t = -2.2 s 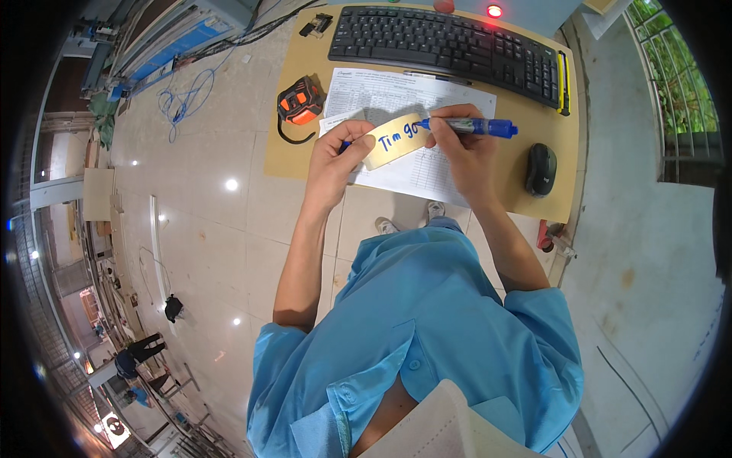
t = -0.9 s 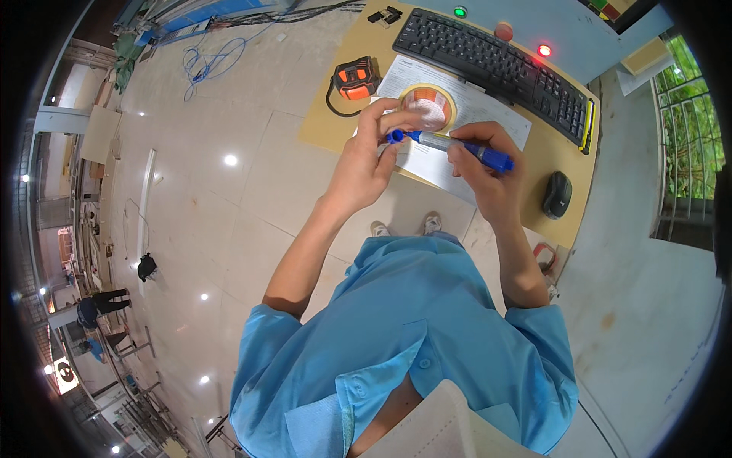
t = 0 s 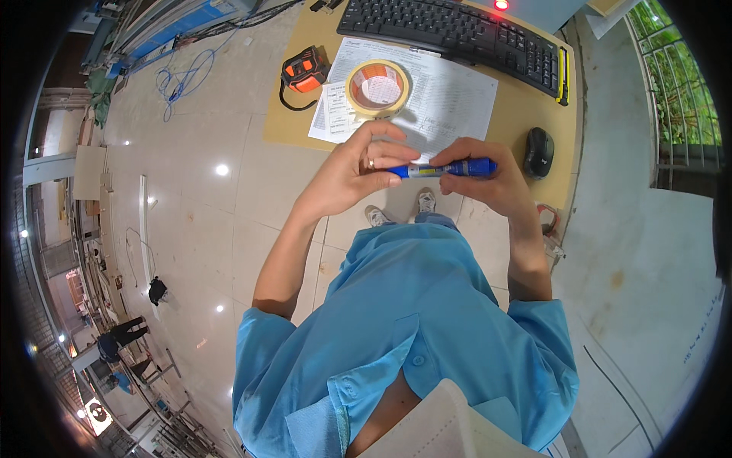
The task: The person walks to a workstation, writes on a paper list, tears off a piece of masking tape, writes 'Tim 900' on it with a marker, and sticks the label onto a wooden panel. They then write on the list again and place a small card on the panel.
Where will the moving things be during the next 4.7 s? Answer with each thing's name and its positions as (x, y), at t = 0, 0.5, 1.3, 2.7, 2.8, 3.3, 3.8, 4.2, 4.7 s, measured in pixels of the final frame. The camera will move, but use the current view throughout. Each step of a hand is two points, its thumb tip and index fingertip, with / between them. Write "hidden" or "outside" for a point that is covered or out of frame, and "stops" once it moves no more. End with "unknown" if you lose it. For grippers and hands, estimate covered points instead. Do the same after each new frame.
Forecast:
blue marker: (440, 169) (459, 151) (479, 138) (479, 138) (479, 138) (479, 138) (479, 138) (479, 138) hidden
masking tape roll: (377, 88) (377, 88) (375, 89) (371, 115) (356, 121) (330, 102) (365, 90) (233, 76) hidden
tape label reading 'Tim 900': hidden hidden (379, 110) (340, 142) (345, 135) (266, 132) (215, 135) (201, 101) (160, 106)
left hand: (394, 183)/(404, 138) (433, 167)/(434, 138) (356, 115)/(349, 115) (345, 138)/(312, 99) (363, 128)/(347, 104) (329, 123)/(330, 122) (219, 133)/(218, 113) (201, 109)/(204, 84) (163, 106)/(160, 96)
right hand: (442, 180)/(436, 164) (457, 148)/(454, 147) (408, 108)/(391, 89) (385, 105)/(378, 100) (368, 108)/(368, 105) (346, 94)/(349, 88) (399, 96)/(397, 65) (210, 99)/(211, 80) (157, 100)/(162, 96)

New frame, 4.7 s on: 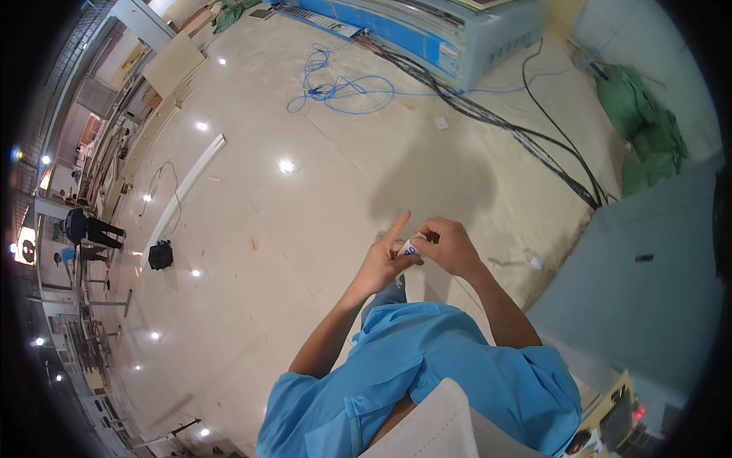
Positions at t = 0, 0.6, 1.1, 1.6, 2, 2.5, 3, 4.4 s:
tape label reading 'Tim 900': (408, 250) (399, 45) outside outside outside outside outside outside
left hand: (413, 256)/(408, 217) (394, 69)/(396, 73) (354, 13)/(353, 16) outside outside outside outside outside
right hand: (415, 242)/(423, 239) (418, 67)/(421, 70) (374, 10)/(376, 13) outside outside outside outside outside

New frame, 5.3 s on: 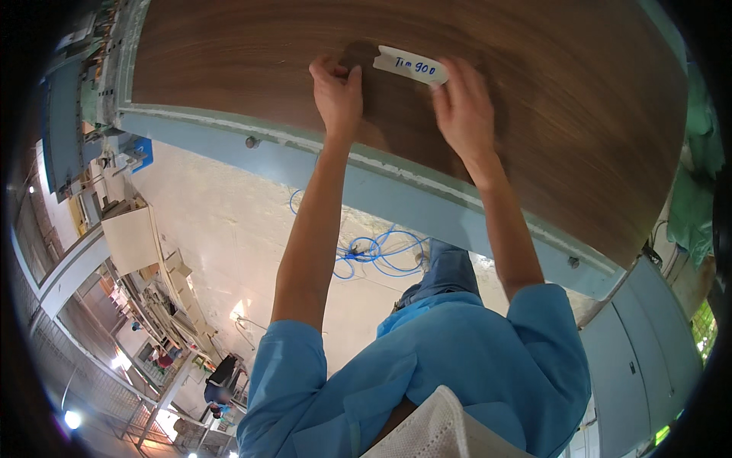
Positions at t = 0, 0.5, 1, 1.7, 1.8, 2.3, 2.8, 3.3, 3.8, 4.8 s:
left hand: (359, 69)/(329, 59) (349, 265)/(338, 259) (399, 307)/(395, 302) (519, 348)/(520, 345) (538, 361)/(535, 363) (555, 382)/(549, 380) (555, 422)/(555, 420) (574, 426)/(581, 428) stops
right hand: (431, 88)/(444, 64) (384, 65)/(410, 31) (478, 279)/(488, 269) (518, 392)/(532, 385) (526, 387)/(538, 378) (498, 378)/(494, 374) (473, 391)/(471, 389) (538, 420)/(538, 417) (578, 428)/(581, 427) (587, 418)/(590, 419)

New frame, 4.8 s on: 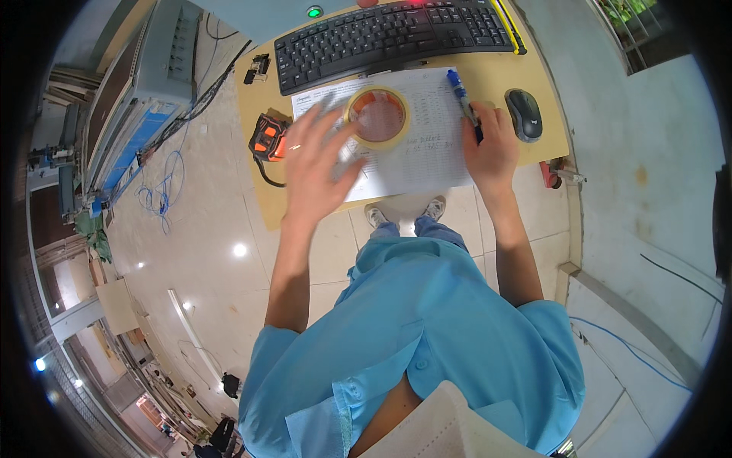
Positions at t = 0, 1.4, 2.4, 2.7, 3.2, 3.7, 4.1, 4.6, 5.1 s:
blue marker: (464, 103) (451, 80) stops
masking tape roll: (377, 117) (254, 61) (249, 69) stops
black pen: (397, 66) (398, 69) (474, 102) (480, 98) (477, 100) (485, 101) (441, 110) (434, 91) (400, 80)
left hand: (354, 161)/(352, 133) (272, 77)/(251, 57) (385, 168)/(388, 136) (382, 167)/(385, 136) (382, 167)/(385, 135) (382, 166)/(384, 134) (386, 161)/(387, 130) (293, 164)/(287, 145) (275, 165)/(252, 152)
right hand: (466, 121)/(474, 103) (426, 73)/(422, 66) (453, 98)/(454, 88) (455, 98)/(457, 96) (451, 101)/(451, 98) (459, 97)/(459, 91) (457, 104)/(447, 85) (457, 92)/(456, 77) (431, 79)/(428, 65)

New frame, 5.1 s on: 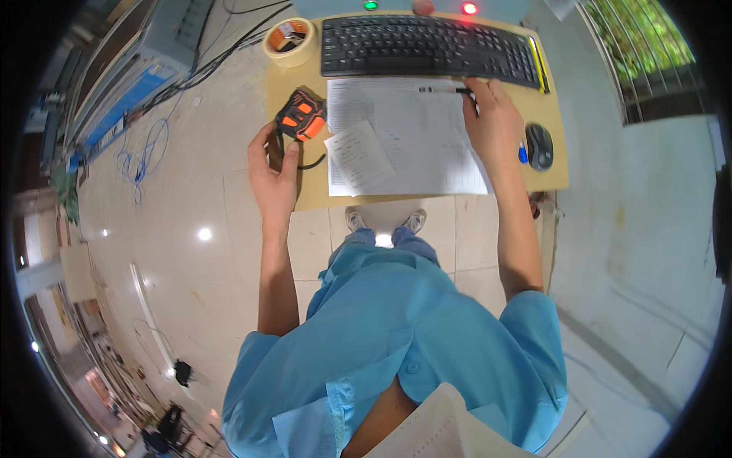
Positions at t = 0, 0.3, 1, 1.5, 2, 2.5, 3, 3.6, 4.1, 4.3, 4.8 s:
black pen: (446, 90) (425, 96) (403, 111) (465, 146) (375, 86) (364, 94) (375, 97) hidden hidden hidden hidden
long printed paper strip: hidden hidden (315, 95) (315, 95) (315, 95) (315, 95) (315, 95) (315, 95) (315, 95) (311, 106) (265, 64)
left hand: (294, 145)/(272, 126) (304, 150)/(282, 128) (251, 135)/(252, 116) (238, 107)/(245, 97) (244, 115)/(254, 105) (234, 113)/(241, 108) (231, 133)/(239, 126) (223, 137)/(229, 134) (229, 170)/(228, 176) (238, 159)/(239, 164) (261, 76)/(277, 78)
right hand: (468, 97)/(469, 84) (466, 96)/(467, 83) (303, 129)/(323, 85) (472, 140)/(497, 147) (385, 82)/(399, 84) (377, 91)/(398, 98) (365, 127)/(403, 141) (254, 102)/(261, 96) (312, 109)/(317, 106) (313, 109)/(320, 108) (291, 75)/(289, 80)

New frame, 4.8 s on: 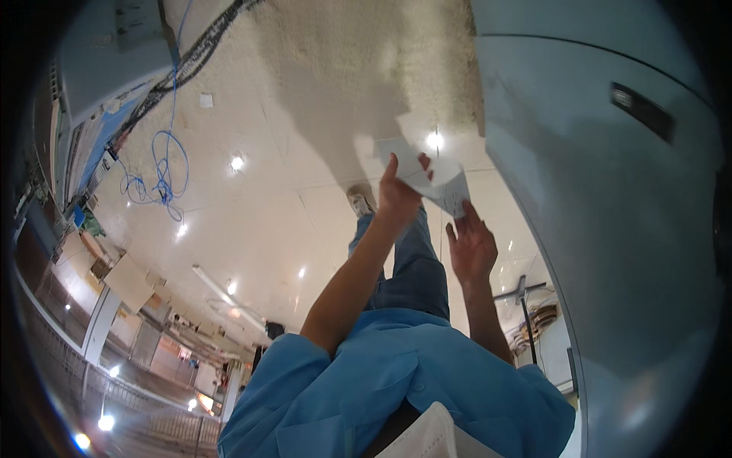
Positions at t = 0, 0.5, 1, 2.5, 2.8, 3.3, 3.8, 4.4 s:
long printed paper strip: (426, 180) (550, 285) hidden outside outside hidden hidden hidden
left hand: (390, 155)/(419, 154) (443, 248)/(477, 125) unknown
right hand: (484, 223)/(466, 201) (502, 284)/(528, 247) outside/(625, 427) outside outside unknown

